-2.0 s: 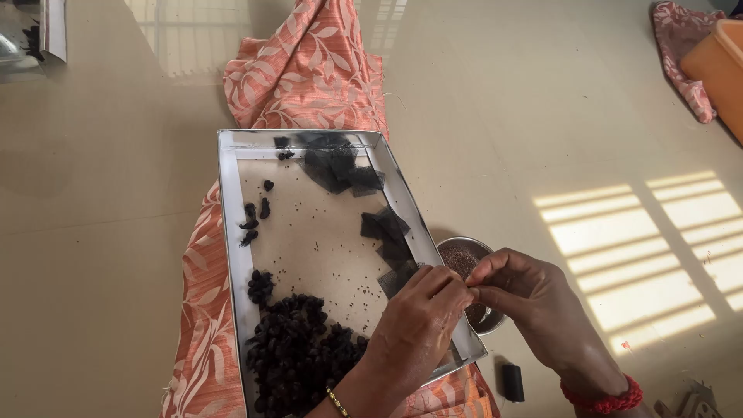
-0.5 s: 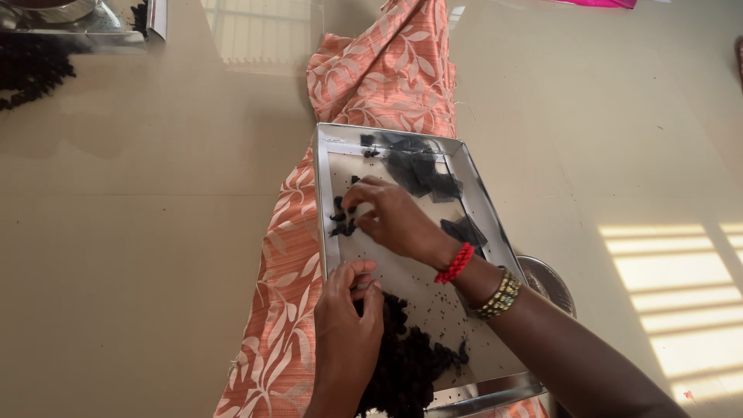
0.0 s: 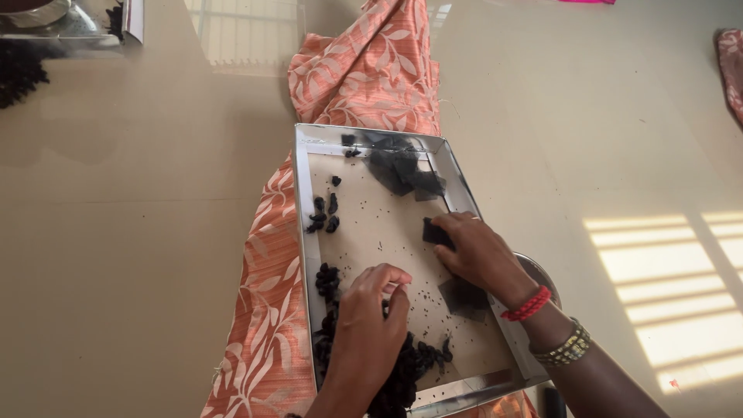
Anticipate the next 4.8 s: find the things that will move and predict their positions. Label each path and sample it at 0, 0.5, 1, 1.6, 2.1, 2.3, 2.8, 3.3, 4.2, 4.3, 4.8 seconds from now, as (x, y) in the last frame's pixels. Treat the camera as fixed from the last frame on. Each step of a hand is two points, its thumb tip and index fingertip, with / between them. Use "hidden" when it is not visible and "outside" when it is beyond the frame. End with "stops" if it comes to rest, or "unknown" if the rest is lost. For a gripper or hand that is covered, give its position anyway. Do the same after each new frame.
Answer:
black mesh square: (437, 232) (449, 232) (488, 259) (497, 284) (465, 277) (419, 219) (408, 180) (383, 169) (383, 169) (383, 169) hidden
black mesh square: hidden hidden (392, 259) (392, 259) (392, 259) (392, 259) (394, 260) (411, 264) (415, 281) (409, 278) (377, 166)
black mesh square: hidden hidden hidden hidden hidden hidden hidden hidden hidden (434, 259) (445, 245)
left hand: (400, 288)/(403, 282) (430, 259)/(424, 237) (463, 260)/(457, 261) (479, 275)/(468, 280) (439, 245)/(437, 258) (408, 196)/(407, 204) (401, 176)/(387, 157) (403, 249)/(403, 254) (416, 263)/(408, 268) (410, 261)/(402, 263) (381, 169)/(369, 155)
right hand: (437, 248)/(435, 226) (464, 228)/(459, 228) (484, 263)/(473, 245) (503, 279)/(492, 261) (482, 308)/(476, 300) (472, 260)/(460, 241) (403, 256)/(399, 239) (434, 263)/(429, 253) (445, 264)/(424, 249) (456, 257)/(437, 246) (449, 245)/(450, 222)

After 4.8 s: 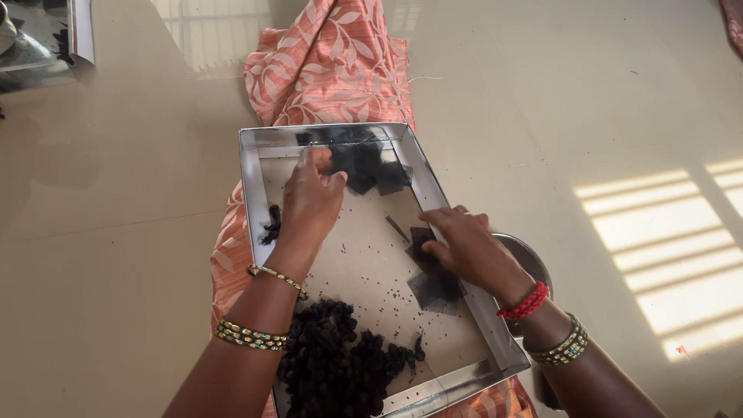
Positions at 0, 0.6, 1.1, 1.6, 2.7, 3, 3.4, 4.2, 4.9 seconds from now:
black mesh square: (424, 242) (417, 242) (419, 246) (437, 244) (413, 260) stops
black mesh square: hidden (415, 243) (412, 250) (394, 239) (478, 279) (501, 286) (498, 287) (510, 278) (508, 279)
left hand: (344, 175)/(332, 161) (410, 252)/(399, 235) (415, 250)/(400, 257) (387, 235)/(378, 244) (462, 272)/(473, 271) (484, 281)/(495, 279) (489, 280)/(498, 276) (502, 280)/(516, 278) (498, 276)/(509, 273)
right hand: (424, 243)/(424, 218) (431, 235)/(426, 231) (431, 247)/(420, 230) (451, 244)/(446, 238) (477, 308)/(469, 288) (483, 304)/(477, 299) (511, 287)/(501, 285) (538, 280)/(526, 272) (528, 287)/(517, 275)

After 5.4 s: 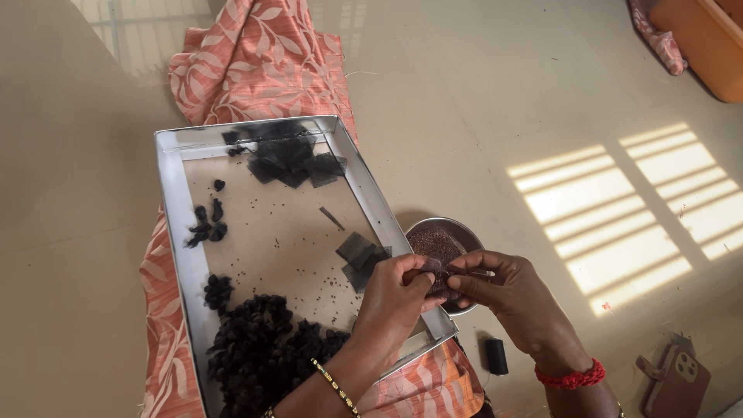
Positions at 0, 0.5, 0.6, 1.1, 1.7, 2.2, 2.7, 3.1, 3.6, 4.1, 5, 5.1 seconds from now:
black mesh square: (435, 276) (427, 278) (427, 279) (431, 272) (422, 283) (414, 297) (377, 318) (361, 332) (364, 334) (360, 324) (366, 318) (366, 320)
left hand: (431, 274)/(441, 273) (423, 274)/(436, 274) (427, 274)/(438, 274) (429, 267)/(437, 266) (416, 276)/(426, 276) (405, 292)/(417, 288) (367, 319)/(373, 314) (345, 327)/(357, 324) (357, 340)/(353, 328) (342, 317)/(362, 313) (355, 323)/(359, 311) (351, 321)/(359, 314)
right hand: (456, 277)/(449, 271) (442, 284)/(436, 266) (444, 285)/(439, 271) (467, 256)/(467, 248) (447, 280)/(436, 269) (427, 292)/(418, 286) (389, 312)/(382, 309) (377, 322)/(366, 317) (370, 330)/(358, 329) (369, 335)/(356, 317) (387, 308)/(379, 299) (386, 310)/(380, 299)

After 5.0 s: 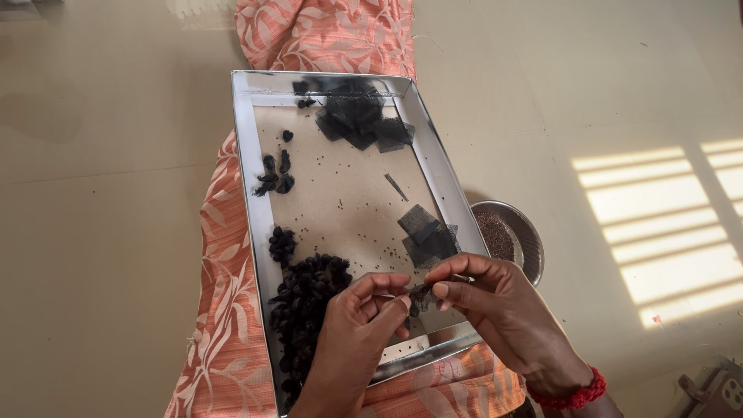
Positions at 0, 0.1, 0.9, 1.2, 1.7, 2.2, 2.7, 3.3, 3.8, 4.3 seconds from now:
black mesh square: (420, 296) (419, 298) (417, 300) (419, 303) (418, 307) (418, 305) (425, 294) (426, 311) (411, 331) (403, 359)
left hand: (409, 299)/(411, 287) (405, 297)/(411, 291) (404, 296)/(412, 299) (399, 301)/(410, 293) (399, 301)/(411, 306) (396, 302)/(409, 304) (415, 315)/(414, 291) (421, 314)/(424, 299) (397, 334)/(394, 303) (392, 356)/(398, 345)
right hand: (444, 289)/(434, 279) (442, 291)/(436, 278) (435, 295)/(426, 289) (436, 295)/(428, 292) (440, 303)/(427, 299) (433, 318)/(422, 298) (457, 288)/(445, 281) (436, 312)/(419, 298) (424, 335)/(406, 320) (407, 378)/(387, 351)

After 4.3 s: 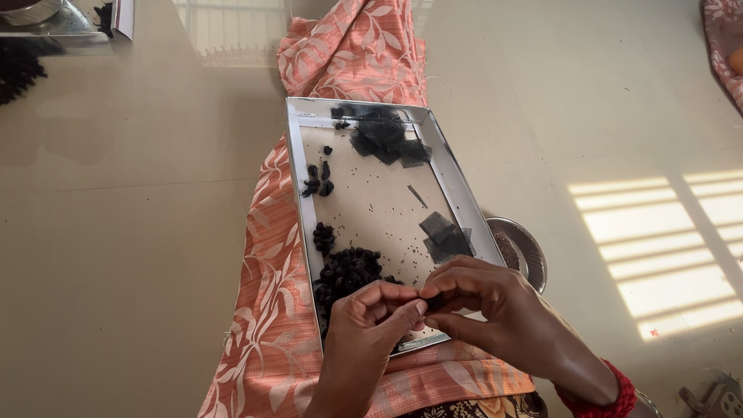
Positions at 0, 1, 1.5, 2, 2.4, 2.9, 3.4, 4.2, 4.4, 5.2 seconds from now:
black mesh square: (427, 305) (423, 316) (419, 319) (417, 317) (415, 323) (421, 309) (420, 311) (418, 302) (400, 288) (307, 186)
left hand: (418, 305)/(422, 300) (403, 317)/(410, 308) (417, 332)/(416, 323) (393, 309)/(403, 303) (407, 327)/(411, 321) (417, 320)/(416, 294) (422, 326)/(419, 314) (416, 313)/(420, 305) (395, 298)/(393, 283) (400, 272)/(410, 264)
right hand: (433, 316)/(415, 297) (431, 332)/(415, 312) (430, 322)/(417, 320) (435, 319)/(424, 308) (425, 328)/(418, 317) (436, 314)/(433, 305) (434, 314)/(430, 304) (433, 305)/(428, 286) (408, 289)/(406, 281) (427, 235)/(433, 214)

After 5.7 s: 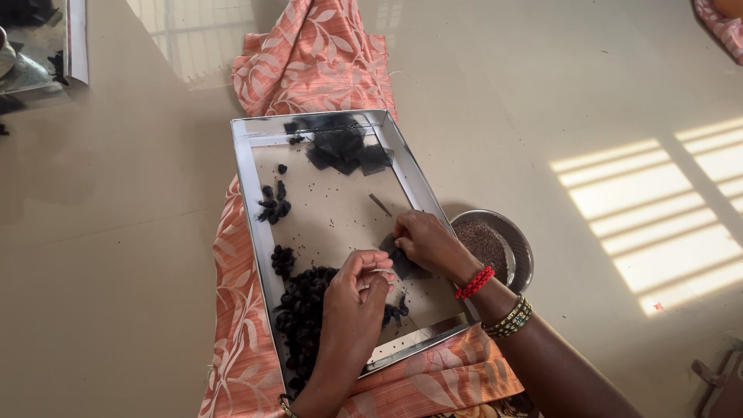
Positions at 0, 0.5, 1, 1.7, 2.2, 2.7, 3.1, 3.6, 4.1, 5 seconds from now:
black mesh square: (394, 247) (410, 249) (430, 259) (479, 262) (502, 249) stops
left hand: (380, 277)/(386, 259) (411, 251)/(406, 240) (426, 253)/(437, 250) (473, 251)/(483, 248) (490, 238)/(504, 242) (493, 244)/(508, 246) (493, 245)/(505, 243) stops
right hand: (398, 241)/(400, 233) (418, 253)/(423, 251) (482, 282)/(474, 267) (507, 258)/(499, 257) (530, 240)/(512, 237) (522, 246)/(508, 244) (539, 244)/(528, 237) (524, 244)/(514, 239) (522, 242)/(513, 237) (513, 240)/(500, 237)

